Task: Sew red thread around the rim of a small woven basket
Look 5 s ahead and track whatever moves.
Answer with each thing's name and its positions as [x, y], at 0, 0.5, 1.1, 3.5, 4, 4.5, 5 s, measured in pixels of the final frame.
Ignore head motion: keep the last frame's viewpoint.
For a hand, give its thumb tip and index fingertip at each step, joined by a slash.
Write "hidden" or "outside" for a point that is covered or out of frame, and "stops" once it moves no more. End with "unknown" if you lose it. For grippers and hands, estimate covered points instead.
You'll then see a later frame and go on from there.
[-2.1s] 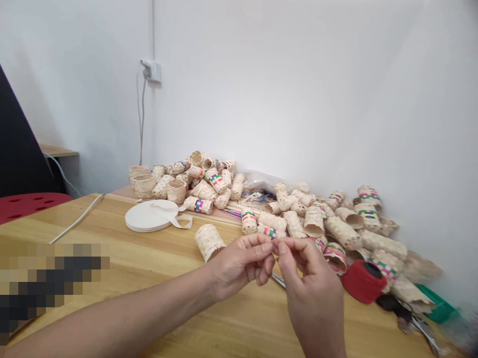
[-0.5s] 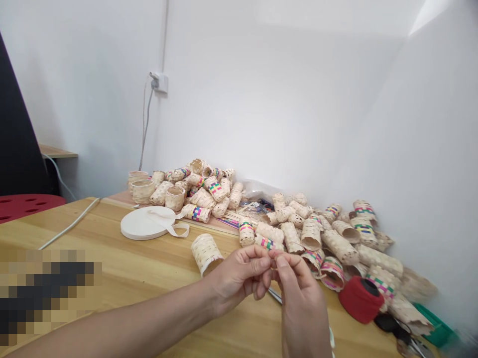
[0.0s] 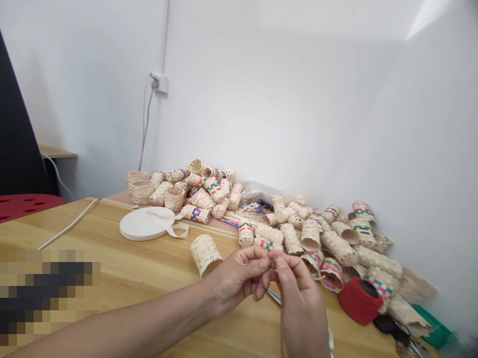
needle with red thread: [272, 267] [272, 268] [271, 267] [253, 222] [244, 212] stops
left hand: [271, 259]/[267, 267] [271, 261]/[268, 267] [270, 257]/[266, 267] [245, 210]/[242, 221] [241, 204]/[238, 217] stops

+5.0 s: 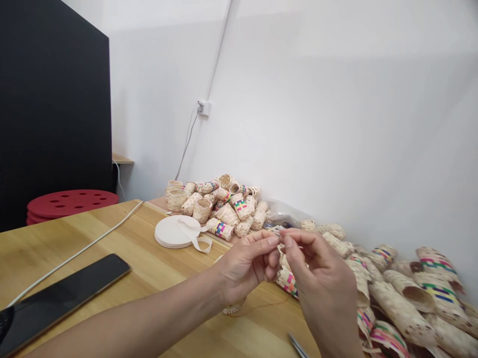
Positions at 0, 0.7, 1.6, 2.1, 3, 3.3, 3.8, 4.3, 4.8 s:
needle with red thread: [281, 248] [281, 247] [281, 247] [281, 247] [281, 246] [283, 247] [288, 250] [282, 249] [284, 258]
left hand: [280, 237]/[275, 249] [277, 237]/[273, 250] [279, 239]/[275, 250] [279, 238]/[275, 249] [279, 238]/[275, 249] [283, 242]/[279, 250] [283, 238]/[281, 235] [281, 240]/[288, 250] [270, 230]/[272, 236]
right hand: [289, 239]/[283, 238] [289, 239]/[284, 240] [288, 239]/[282, 240] [288, 239]/[283, 240] [287, 238]/[281, 236] [288, 238]/[281, 237] [293, 233]/[287, 226] [284, 237]/[287, 215] [287, 238]/[287, 220]

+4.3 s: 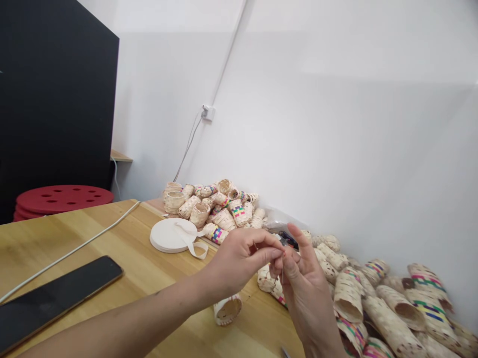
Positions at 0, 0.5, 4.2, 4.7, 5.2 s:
needle with red thread: [283, 261] [285, 270] hidden hidden outside
left hand: [283, 252]/[290, 262] [271, 241]/[273, 247] unknown

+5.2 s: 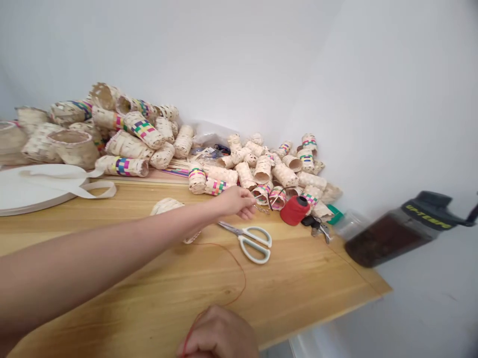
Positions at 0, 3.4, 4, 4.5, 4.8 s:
small woven basket: [173, 214] [173, 214] [179, 220] [157, 200] [170, 216]
needle with red thread: [190, 333] [263, 261] [256, 252] [300, 208] [259, 201]
white-handled scissors: [247, 238] [247, 238] [240, 235] [203, 204] [203, 204]
left hand: [255, 201]/[255, 207] [118, 320]/[167, 272] [170, 236]/[191, 205] [157, 209]/[164, 176] [159, 204]/[171, 176]
right hand: outside [256, 256]/[255, 256] [254, 241]/[254, 248] [290, 212]/[290, 211] unknown

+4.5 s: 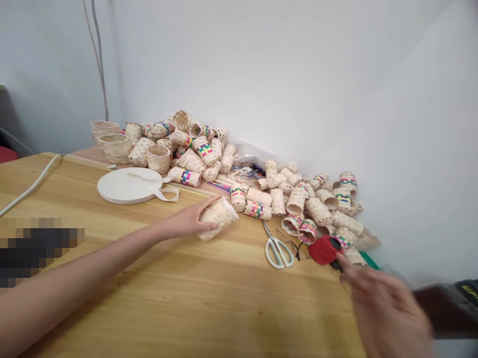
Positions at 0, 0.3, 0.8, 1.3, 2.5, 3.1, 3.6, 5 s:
small woven basket: [217, 218] [228, 234] [218, 207] [210, 232] [211, 234] [211, 229] [212, 215] [219, 223]
needle with red thread: [340, 259] [304, 242] [248, 218] [231, 220] [222, 226] [222, 225] [220, 228] [231, 224]
left hand: [220, 227]/[222, 197] [226, 226]/[229, 199] [211, 209]/[208, 185] [220, 217]/[227, 215] [217, 221]/[221, 225] [217, 222]/[220, 224] [217, 225]/[216, 229] [224, 237]/[224, 240]

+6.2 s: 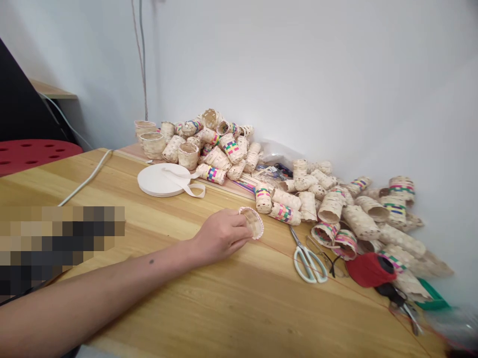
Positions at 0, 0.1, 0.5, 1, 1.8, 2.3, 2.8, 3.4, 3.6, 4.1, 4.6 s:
small woven basket: [249, 224] [249, 224] [245, 227] [244, 227] [246, 223] [248, 221] [247, 221] [255, 234] [254, 230] [245, 219] [245, 225]
needle with red thread: hidden hidden [268, 234] [255, 232] [253, 236] [253, 236] [255, 233] [266, 238] [270, 237] [286, 250] [308, 267]
left hand: [252, 235]/[248, 240] [253, 235]/[248, 239] [245, 225]/[250, 225] [247, 224]/[253, 224] [249, 227]/[251, 230] [251, 236]/[251, 238] [252, 239]/[250, 239] [255, 251]/[255, 250] [254, 245]/[254, 247] [248, 231]/[248, 234] [247, 226]/[252, 224]

